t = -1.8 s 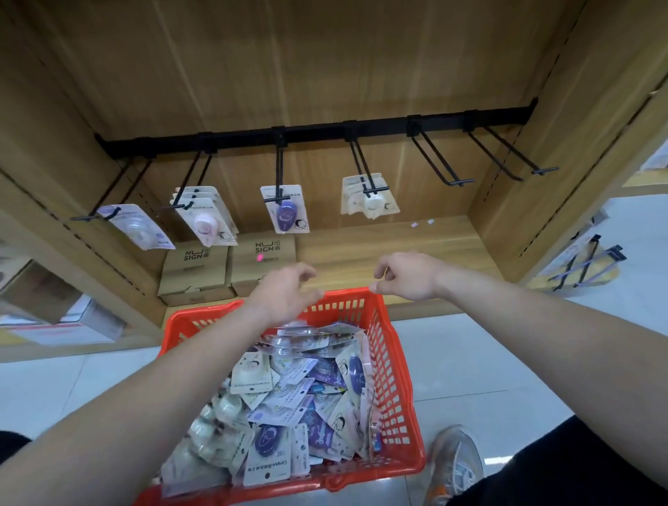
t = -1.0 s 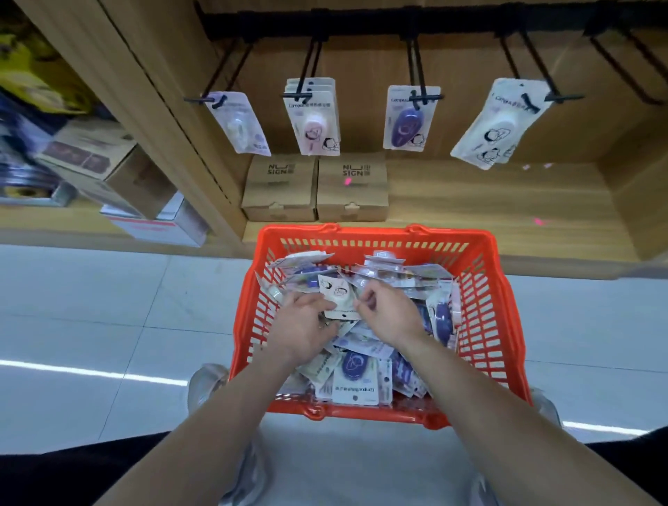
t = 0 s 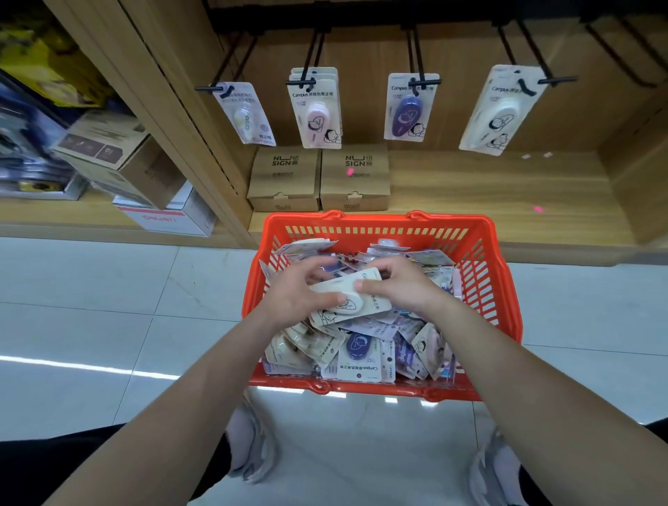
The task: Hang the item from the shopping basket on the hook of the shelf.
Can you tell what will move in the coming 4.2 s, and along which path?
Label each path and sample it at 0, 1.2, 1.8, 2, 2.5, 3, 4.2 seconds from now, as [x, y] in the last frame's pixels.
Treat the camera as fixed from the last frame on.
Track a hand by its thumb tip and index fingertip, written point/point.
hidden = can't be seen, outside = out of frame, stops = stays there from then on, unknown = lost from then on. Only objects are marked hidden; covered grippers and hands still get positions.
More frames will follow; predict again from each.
white correction tape pack: [350, 296] [291, 276] hidden hidden hidden hidden hidden
purple correction tape pack: hidden [362, 290] [344, 304] [265, 295] [235, 319] [275, 311] [256, 322]
left hand: [345, 297]/[338, 263] [290, 278]/[285, 267] [352, 312]/[339, 285] [279, 296]/[261, 283] [243, 317]/[223, 307] [279, 305]/[256, 299] [263, 316]/[242, 308]
right hand: [352, 282]/[352, 280] [378, 277]/[380, 267] [360, 275]/[376, 280] [336, 294]/[341, 293] [326, 305]/[327, 305] [346, 336]/[352, 327] [352, 321]/[352, 303]

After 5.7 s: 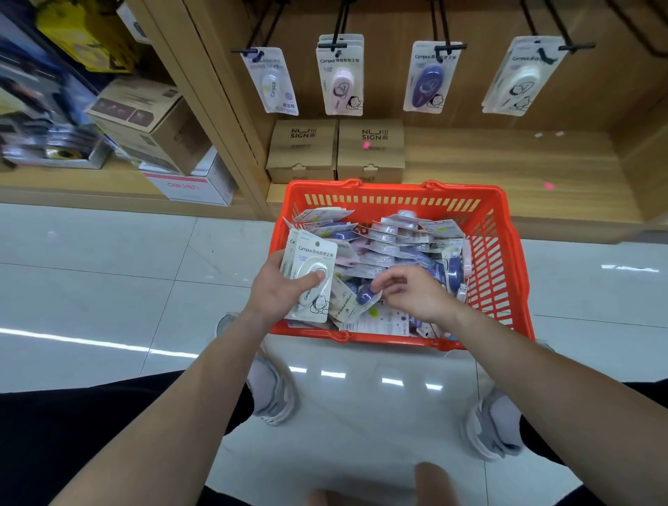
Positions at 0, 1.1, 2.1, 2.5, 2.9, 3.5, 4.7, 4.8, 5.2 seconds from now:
purple correction tape pack: hidden hidden hidden hidden hidden hidden [457, 111] [458, 114] [443, 106]
white correction tape pack: [312, 276] [347, 254] [353, 153] [349, 158] [351, 160] [421, 147] [518, 124] [516, 121] [492, 96]
purple correction tape pack: [364, 297] [389, 265] [441, 104] [442, 104] [436, 92] [441, 61] stops
left hand: [323, 273]/[301, 254] [359, 246]/[344, 236] [375, 127]/[343, 101] [370, 131]/[339, 107] [371, 129]/[340, 108] [459, 105]/[422, 101] [462, 109]/[446, 96] [464, 111]/[447, 98] [447, 104]/[432, 91]
right hand: [394, 299]/[377, 293] [374, 249]/[368, 247] [446, 102]/[452, 95] [448, 98]/[450, 94] [444, 80]/[446, 94] [449, 116]/[450, 119] [556, 98]/[559, 98] [552, 90]/[553, 94] [499, 103]/[496, 122]

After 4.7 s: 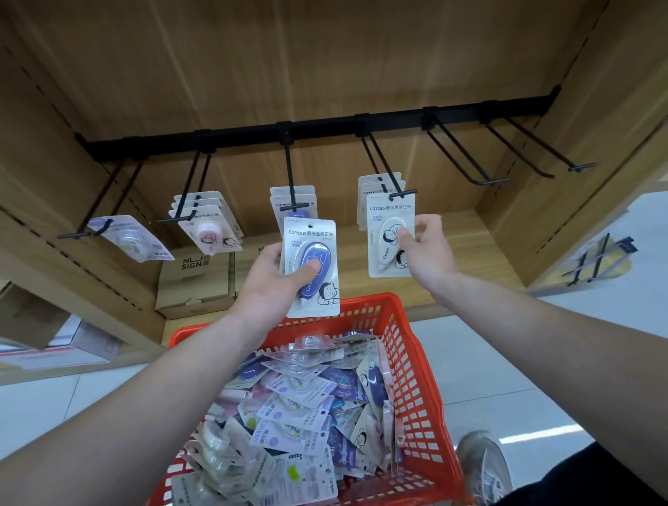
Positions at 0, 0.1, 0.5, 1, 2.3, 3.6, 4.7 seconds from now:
white correction tape pack: hidden hidden hidden [241, 266] [230, 275] [390, 233] [383, 219]
purple correction tape pack: [311, 267] [313, 269] [294, 268] [279, 260] [302, 243] [297, 226] [297, 226]
white correction tape pack: [391, 235] [389, 231] [361, 216] [381, 209] [381, 209] hidden hidden
left hand: [318, 260]/[304, 245] [320, 262]/[305, 247] [301, 261]/[286, 247] [257, 259]/[249, 250] [232, 267]/[225, 255] [327, 272]/[319, 257] [273, 434]/[266, 410]
right hand: [406, 226]/[409, 224] [401, 219]/[404, 220] [358, 238]/[363, 250] [286, 257]/[293, 258] [312, 239]/[315, 234] [396, 228]/[397, 229] [318, 390]/[328, 388]

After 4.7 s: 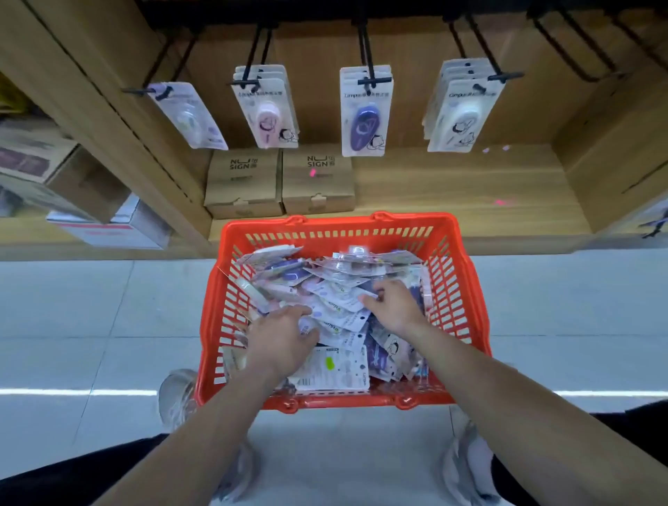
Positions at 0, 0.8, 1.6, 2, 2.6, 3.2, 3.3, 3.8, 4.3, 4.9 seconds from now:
lavender correction tape pack: [340, 295] [345, 313] [346, 334] [339, 325] [335, 301] [331, 286] [333, 284] [340, 297] [317, 210] [338, 197]
left hand: [316, 327]/[309, 308] [329, 311]/[303, 301] [337, 317]/[304, 300] [322, 318]/[294, 307] [312, 303]/[288, 283] [327, 304]/[300, 274] [329, 301]/[301, 275] [342, 295]/[330, 280] [326, 213]/[322, 207] [356, 197]/[322, 160]
right hand: [359, 298]/[368, 299] [350, 330]/[360, 329] [345, 361]/[343, 329] [347, 346]/[341, 319] [348, 315]/[341, 291] [353, 274]/[355, 274] [351, 273]/[345, 275] [341, 289]/[353, 257] [383, 161]/[389, 167] [358, 175]/[344, 178]

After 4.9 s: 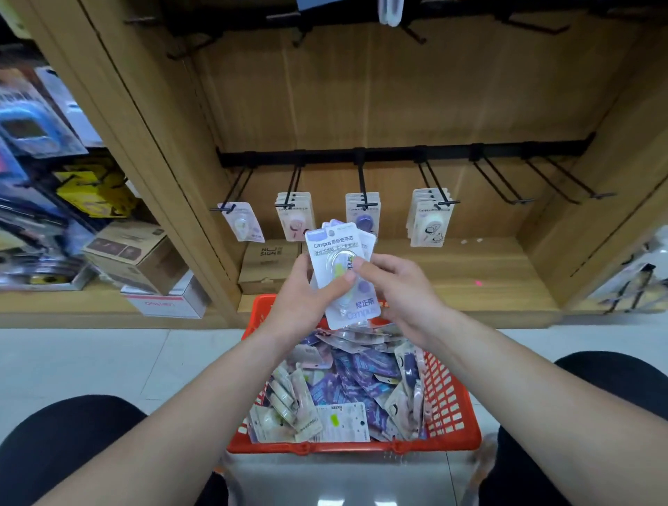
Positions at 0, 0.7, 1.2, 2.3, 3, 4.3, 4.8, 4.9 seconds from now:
lavender correction tape pack: [343, 274] [313, 254] [239, 240] [228, 208] hidden hidden hidden hidden
lavender correction tape pack: hidden [255, 257] [190, 264] [241, 245] [244, 218] [244, 218] hidden hidden
lavender correction tape pack: hidden hidden [173, 259] [180, 264] [218, 252] [230, 239] [236, 228] [237, 228]
left hand: [354, 275]/[334, 253] [255, 251]/[239, 244] [190, 262]/[182, 255] [181, 263]/[176, 260] [213, 256]/[208, 246] [224, 240]/[215, 225] [231, 233]/[226, 228] [236, 249]/[217, 246]
right hand: [355, 262]/[347, 264] [320, 246]/[320, 253] [240, 234]/[244, 235] [238, 233]/[241, 227] [251, 223]/[263, 224] [277, 281]/[284, 280] [302, 310]/[309, 306] [312, 319]/[320, 317]

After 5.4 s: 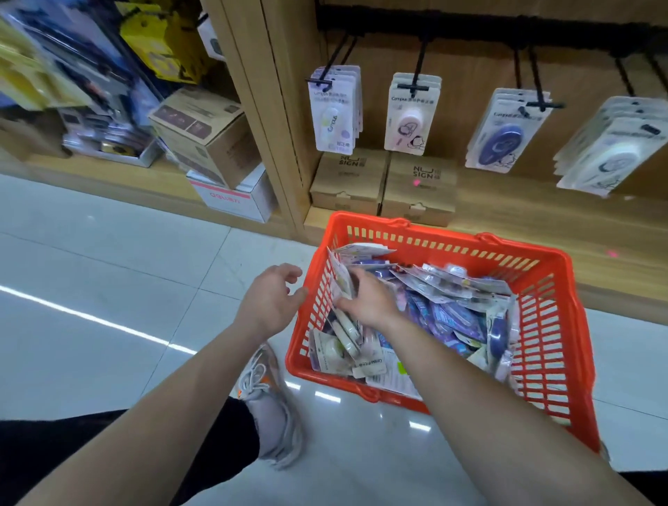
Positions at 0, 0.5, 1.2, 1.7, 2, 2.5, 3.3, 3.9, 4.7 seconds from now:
bunch of white correction tape packs: [341, 280] [379, 273] [440, 311] [435, 310] [426, 296] [437, 299] [365, 284] [304, 280] [380, 323]
white pack with yellow sticker: hidden hidden hidden hidden hidden hidden [367, 349] [348, 325] [445, 318]
left hand: [307, 284]/[298, 270] [327, 276]/[320, 263] [416, 288]/[430, 281] [433, 312]/[427, 288] [425, 298]/[413, 277] [431, 296]/[429, 275] [374, 289]/[365, 272] [309, 283]/[300, 272] [387, 323]/[376, 309]
right hand: [331, 302]/[343, 269] [379, 281]/[380, 259] [454, 310]/[473, 305] [456, 290]/[478, 269] [451, 295]/[478, 276] [444, 284]/[440, 282] [393, 290]/[387, 286] [349, 344]/[355, 317] [459, 314]/[456, 313]

